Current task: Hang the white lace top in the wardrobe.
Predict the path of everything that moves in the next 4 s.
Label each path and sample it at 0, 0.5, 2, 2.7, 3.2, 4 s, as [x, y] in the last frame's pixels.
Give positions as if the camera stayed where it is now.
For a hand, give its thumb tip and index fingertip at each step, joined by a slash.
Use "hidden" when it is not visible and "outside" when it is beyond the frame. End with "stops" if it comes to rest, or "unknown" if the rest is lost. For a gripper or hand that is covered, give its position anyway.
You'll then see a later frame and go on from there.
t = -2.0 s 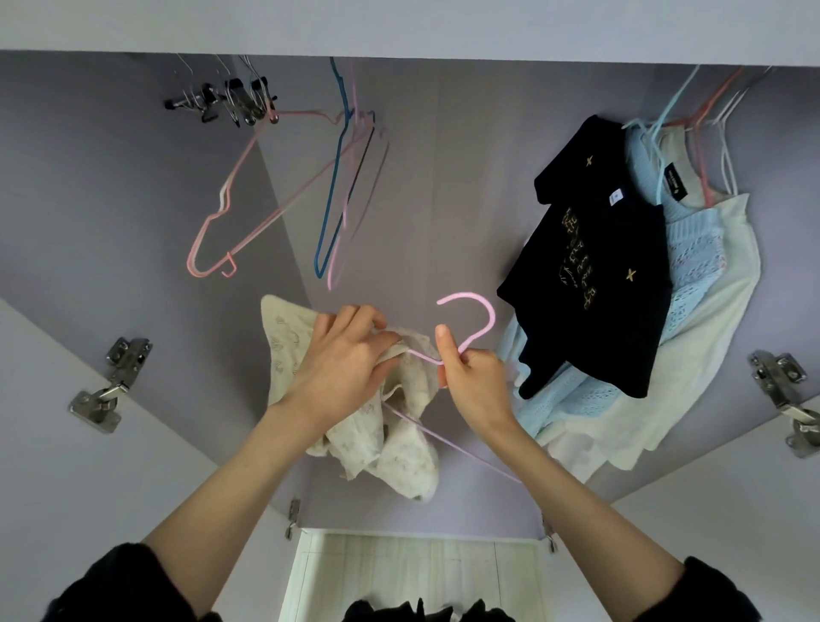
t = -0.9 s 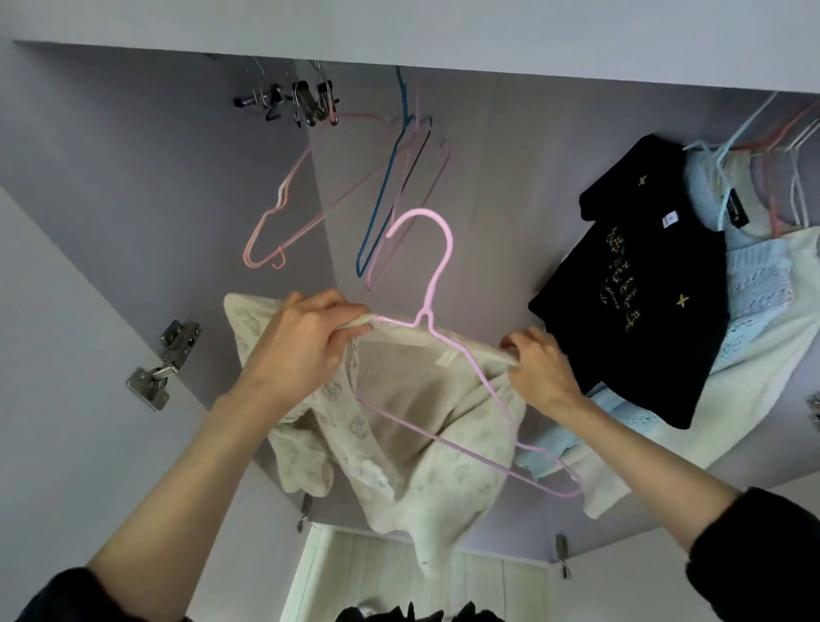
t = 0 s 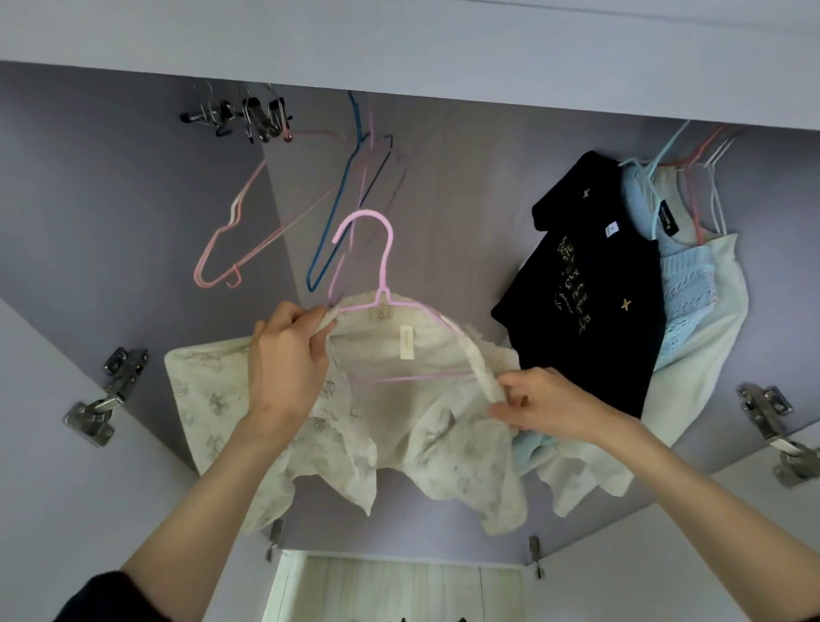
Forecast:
white floral lace top: [365, 417] [403, 423] [419, 419] [465, 403] [437, 409] [486, 461]
pink plastic hanger: [383, 308] [431, 311] [444, 298] [482, 299] [458, 304] [540, 359]
left hand: [321, 321]/[327, 314] [349, 332]/[358, 315] [354, 326]/[364, 309] [325, 343]/[332, 334] [372, 326]/[380, 319] [426, 358]/[435, 355]
right hand: [487, 407]/[497, 413] [500, 339]/[500, 355] [523, 348]/[549, 372] [570, 337]/[575, 351] [545, 339]/[537, 322] [507, 366]/[508, 384]

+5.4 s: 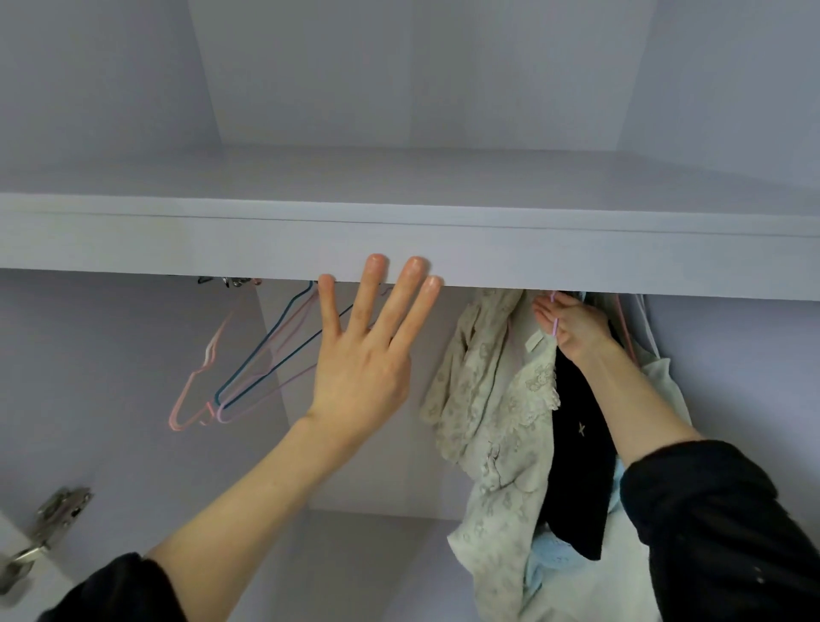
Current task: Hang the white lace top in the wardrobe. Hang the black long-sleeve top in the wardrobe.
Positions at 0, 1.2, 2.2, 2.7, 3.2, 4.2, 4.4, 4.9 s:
white floral lace top: [502, 423] [520, 423] stops
pink plastic hanger: [555, 321] [579, 354] hidden hidden hidden hidden hidden hidden
left hand: [371, 334]/[424, 268] outside unknown
right hand: [540, 310]/[535, 299] outside unknown

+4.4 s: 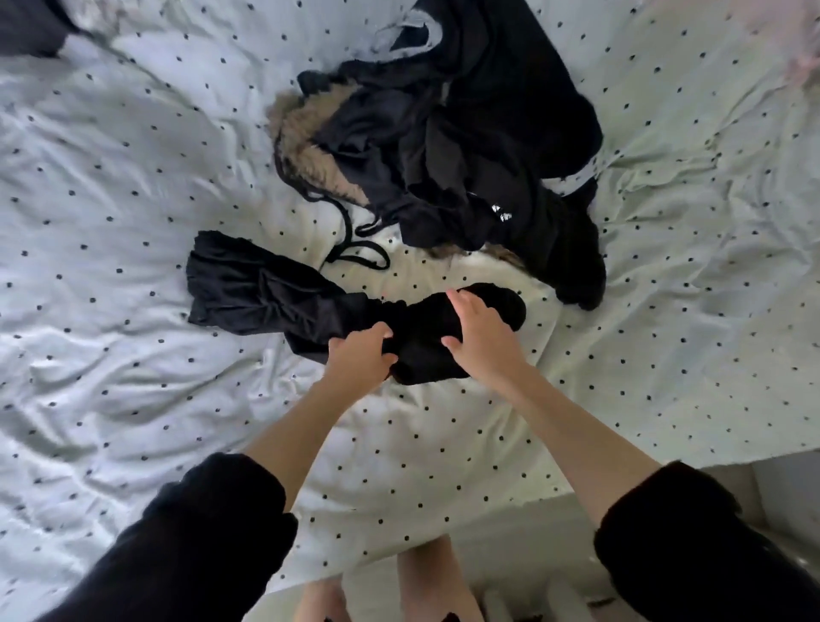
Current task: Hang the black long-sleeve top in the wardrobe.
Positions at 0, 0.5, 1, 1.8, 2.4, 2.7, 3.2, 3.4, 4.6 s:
black long-sleeve top: [359, 321] [362, 372] [330, 420] [304, 431] [293, 475] [206, 550] outside outside outside
left hand: [392, 349]/[384, 328] [371, 480]/[370, 479] [291, 563]/[295, 543] [227, 474]/[243, 456] [167, 444]/[178, 473] outside unknown
right hand: [445, 334]/[449, 288] [467, 460]/[473, 478] [324, 425]/[343, 376] [273, 366]/[271, 368] [278, 460]/[301, 464] outside/[1, 462] unknown

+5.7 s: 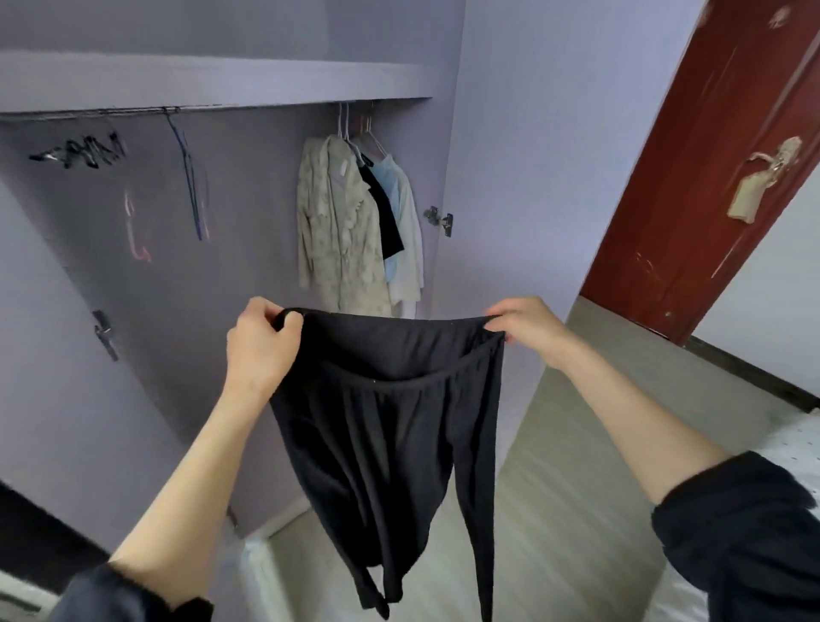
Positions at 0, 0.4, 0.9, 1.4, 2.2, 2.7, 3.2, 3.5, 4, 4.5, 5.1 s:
black long-sleeve top: [391, 436] [392, 372] [309, 318] [253, 282] [260, 295] [286, 296] [275, 318] [274, 307] [282, 288] [268, 299] [276, 304]
pink plastic hanger: hidden [205, 192] [205, 192] [205, 192] [249, 191] [313, 245] [328, 254] [312, 255] [293, 250] [269, 234] [244, 261]
left hand: [286, 311]/[284, 317] [271, 324]/[274, 324] [235, 272]/[240, 275] [206, 248]/[211, 238] [204, 246]/[207, 242] [231, 251]/[232, 250] [218, 274]/[222, 273] [246, 260]/[250, 260] [270, 239]/[268, 239] [246, 224]/[249, 222] [218, 253]/[222, 250]
right hand: [488, 326]/[476, 321] [424, 265]/[421, 259] [341, 260]/[338, 265] [235, 217]/[232, 219] [243, 180]/[259, 194] [294, 208]/[301, 223] [319, 245]/[339, 246] [300, 241]/[313, 251] [280, 222]/[297, 236] [303, 309]/[296, 305] [334, 261]/[335, 266]

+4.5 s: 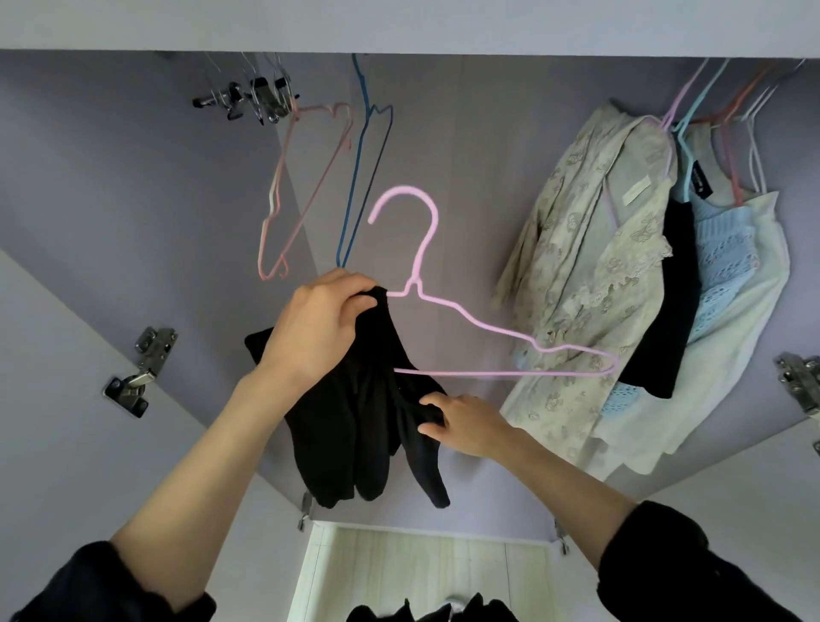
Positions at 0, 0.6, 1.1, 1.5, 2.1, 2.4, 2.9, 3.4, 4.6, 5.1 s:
black long-sleeve top: [359, 410] [365, 425] [407, 420] [416, 405] [425, 407] [425, 413] [516, 434] [586, 337] [614, 314] [655, 371]
pink plastic hanger: [415, 301] [367, 323] [394, 309] [433, 302] [431, 271] [448, 281] [524, 286] [629, 175] [705, 118] [742, 182]
left hand: [363, 294]/[375, 287] [312, 319]/[325, 312] [341, 300]/[350, 292] [261, 320]/[283, 304] [307, 317]/[310, 317] [317, 325]/[324, 320] [372, 317]/[407, 288] [444, 150]/[517, 3] [440, 227]/[476, 116] [270, 534]/[267, 469]
right hand: [421, 422]/[423, 399] [514, 370]/[513, 372] [490, 350]/[489, 338] [527, 329]/[540, 330] [523, 310]/[531, 303] [503, 319]/[496, 303] [560, 339]/[542, 338] [602, 230]/[585, 208] [640, 197]/[657, 161] [388, 437]/[376, 407]

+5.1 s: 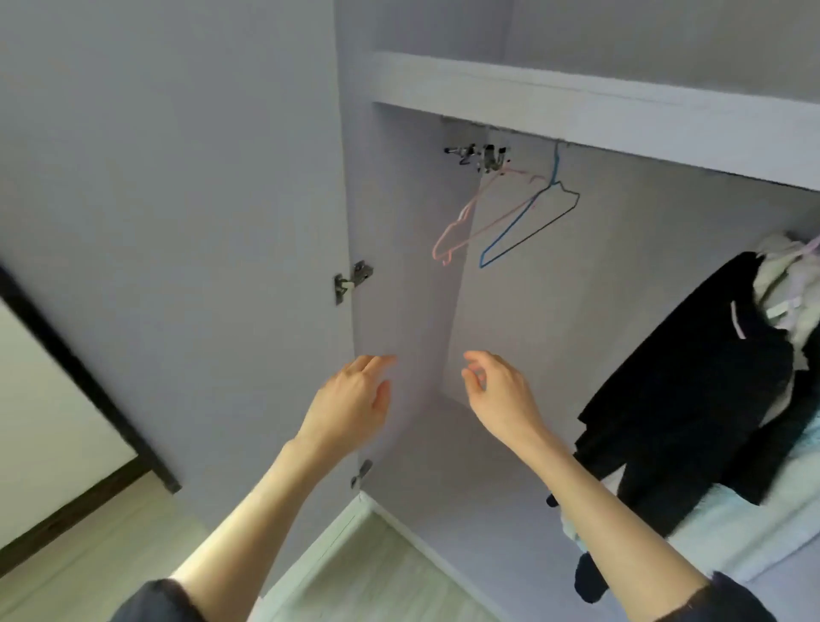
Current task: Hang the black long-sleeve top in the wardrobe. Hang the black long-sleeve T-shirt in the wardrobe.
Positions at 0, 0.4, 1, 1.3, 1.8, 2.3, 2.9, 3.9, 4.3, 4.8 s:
left hand: [384, 374]/[394, 345] outside outside unknown
right hand: [467, 370]/[466, 354] outside outside outside unknown

